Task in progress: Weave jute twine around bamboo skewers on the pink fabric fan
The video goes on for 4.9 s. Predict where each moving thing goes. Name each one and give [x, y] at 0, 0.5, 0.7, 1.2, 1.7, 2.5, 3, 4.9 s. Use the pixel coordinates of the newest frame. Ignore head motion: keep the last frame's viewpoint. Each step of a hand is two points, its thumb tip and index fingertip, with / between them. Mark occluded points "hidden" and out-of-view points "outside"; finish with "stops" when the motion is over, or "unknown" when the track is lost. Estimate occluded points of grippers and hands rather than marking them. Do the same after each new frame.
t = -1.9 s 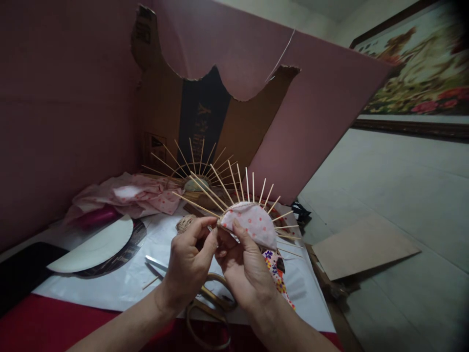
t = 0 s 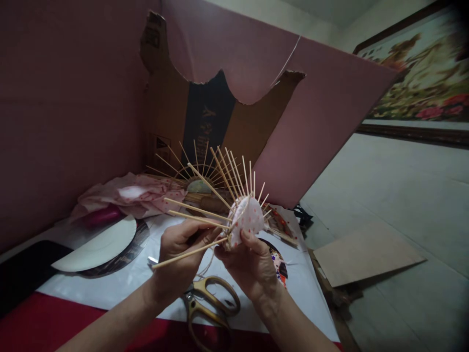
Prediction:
pink fabric fan with bamboo skewers: [245, 217] [243, 218] [242, 218] [237, 221] [239, 224] [242, 221] [245, 223] [236, 217]
jute twine: [208, 259] [204, 262] [208, 262] [209, 263] [210, 264] [198, 260] [197, 232] [211, 230]
left hand: [220, 232]/[224, 231] [219, 227]/[225, 227] [222, 225]/[223, 223] [221, 224]/[218, 227] [223, 226]/[217, 229] [220, 232]/[216, 230] [230, 249]/[218, 245] [222, 225]/[219, 225]
right hand: [240, 232]/[233, 225] [239, 231]/[232, 228] [237, 231]/[230, 228] [232, 229]/[228, 230] [233, 231]/[231, 230] [238, 228]/[229, 228] [237, 226]/[236, 228] [222, 214]/[219, 221]

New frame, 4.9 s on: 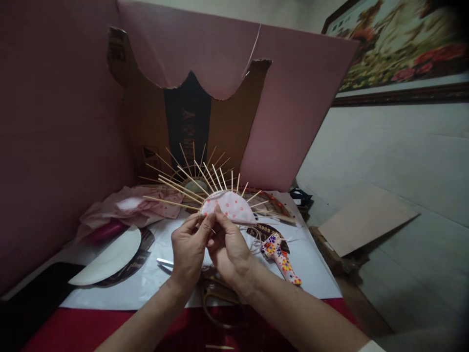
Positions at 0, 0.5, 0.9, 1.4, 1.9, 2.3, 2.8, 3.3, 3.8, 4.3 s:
pink fabric fan with bamboo skewers: [228, 207] [193, 206] [174, 201] [204, 219] [217, 218] [224, 219] [226, 220] [237, 222] stops
floral hot glue gun: [278, 252] [278, 252] [278, 252] [288, 246] [304, 225] [281, 221] [283, 220] [270, 198] [292, 232] [292, 238]
jute twine: [202, 220] [190, 223] stops
left hand: [216, 216]/[215, 218] [179, 199]/[181, 209] [174, 187]/[187, 170] [203, 201]/[202, 211] [212, 216]/[217, 208] [221, 220]/[227, 209] [220, 225]/[228, 209] [233, 231]/[240, 212] stops
right hand: [215, 206]/[213, 214] [197, 242]/[195, 254] [284, 227]/[286, 236] [288, 254]/[283, 239] [286, 238]/[271, 247] [258, 235]/[271, 245] [261, 237]/[256, 230] [244, 212]/[246, 211] [269, 247]/[285, 249] [271, 250]/[272, 240]

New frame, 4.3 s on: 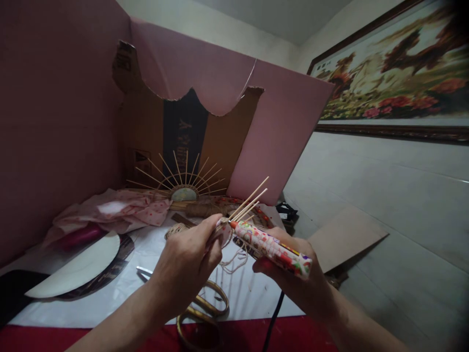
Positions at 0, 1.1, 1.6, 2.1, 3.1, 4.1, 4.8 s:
floral hot glue gun: [271, 249] [261, 257] [266, 241] [270, 240] [272, 255] [276, 268] [272, 261]
left hand: [218, 237]/[226, 220] [219, 238]/[225, 219] [218, 236]/[222, 215] [219, 237]/[225, 205] [222, 245]/[230, 218] [221, 247]/[231, 220] [215, 243]/[225, 218]
right hand: [252, 261]/[254, 251] [253, 256]/[248, 249] [247, 258]/[256, 254] [254, 260]/[251, 247] [257, 270]/[262, 264] [269, 267]/[265, 261] [265, 262]/[258, 254]

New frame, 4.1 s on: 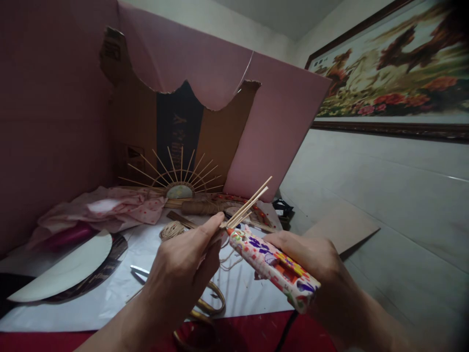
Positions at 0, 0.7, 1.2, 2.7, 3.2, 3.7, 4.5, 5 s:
pink fabric fan with bamboo skewers: [223, 235] [219, 233] [217, 232] [219, 232] [219, 232] [219, 233] [217, 234] [169, 226]
floral hot glue gun: [273, 266] [269, 260] [266, 261] [267, 264] [266, 264] [267, 265] [262, 256] [261, 231]
left hand: [216, 245]/[226, 217] [209, 241]/[220, 216] [210, 241]/[219, 215] [213, 244]/[221, 215] [213, 243]/[223, 215] [212, 245]/[222, 216] [212, 241]/[220, 214] [167, 201]/[162, 184]
right hand: [265, 265]/[261, 259] [261, 260]/[254, 251] [258, 261]/[254, 257] [263, 256]/[268, 272] [262, 258]/[259, 258] [264, 257]/[265, 269] [251, 262]/[248, 251] [256, 246]/[253, 250]

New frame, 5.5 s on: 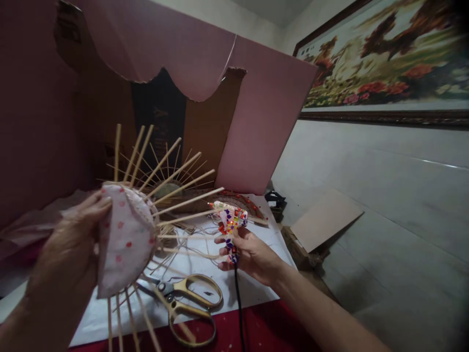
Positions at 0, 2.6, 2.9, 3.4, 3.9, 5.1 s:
pink fabric fan with bamboo skewers: [128, 238] [55, 263] [60, 262] [62, 269] [126, 265] [177, 279]
floral hot glue gun: [230, 221] [37, 202] [37, 200] [32, 190] [146, 194] [177, 210]
translucent glue stick: hidden hidden hidden [180, 162] [292, 181] [265, 217]
crumpled pink fabric: [48, 220] hidden [57, 230] [67, 222] stops
left hand: [123, 206]/[124, 193] [52, 219]/[75, 216] [57, 216]/[76, 217] [56, 208]/[70, 194] [132, 214]/[135, 199] [176, 240]/[180, 224]

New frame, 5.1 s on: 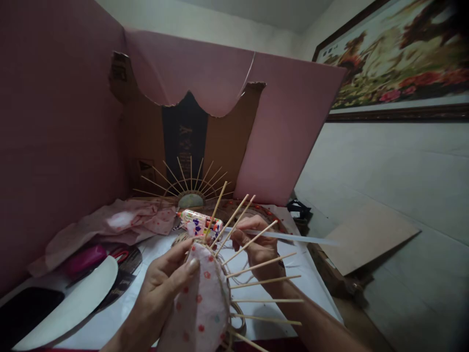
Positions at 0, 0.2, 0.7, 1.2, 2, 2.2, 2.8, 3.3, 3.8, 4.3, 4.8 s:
pink fabric fan with bamboo skewers: [202, 298] [203, 297] [207, 299] [205, 300] [201, 295] [201, 293] [210, 296] [211, 297] [214, 300] [215, 298] [191, 279]
floral hot glue gun: [201, 225] [199, 224] [198, 227] [197, 226] [200, 232] [196, 230] [192, 231] [193, 233] [196, 235] [196, 235] [172, 222]
translucent glue stick: [293, 238] [293, 252] [285, 250] [269, 254] [271, 251] [269, 249] [260, 237] [258, 240] [267, 239] [262, 250] [228, 222]
left hand: [201, 257]/[204, 239] [199, 258]/[204, 239] [203, 267]/[207, 243] [200, 265]/[205, 240] [204, 255]/[205, 243] [200, 253]/[203, 241] [202, 263]/[208, 240] [203, 267]/[210, 243] [207, 274]/[213, 249] [207, 269]/[211, 246] [184, 239]/[187, 234]
right hand: [234, 232]/[239, 232] [236, 235]/[236, 233] [237, 235]/[240, 239] [248, 235]/[237, 242] [230, 245]/[235, 233] [247, 231]/[244, 229] [238, 235]/[241, 239] [235, 235]/[241, 240] [241, 230]/[242, 246] [236, 243]/[232, 238] [210, 275]/[210, 277]

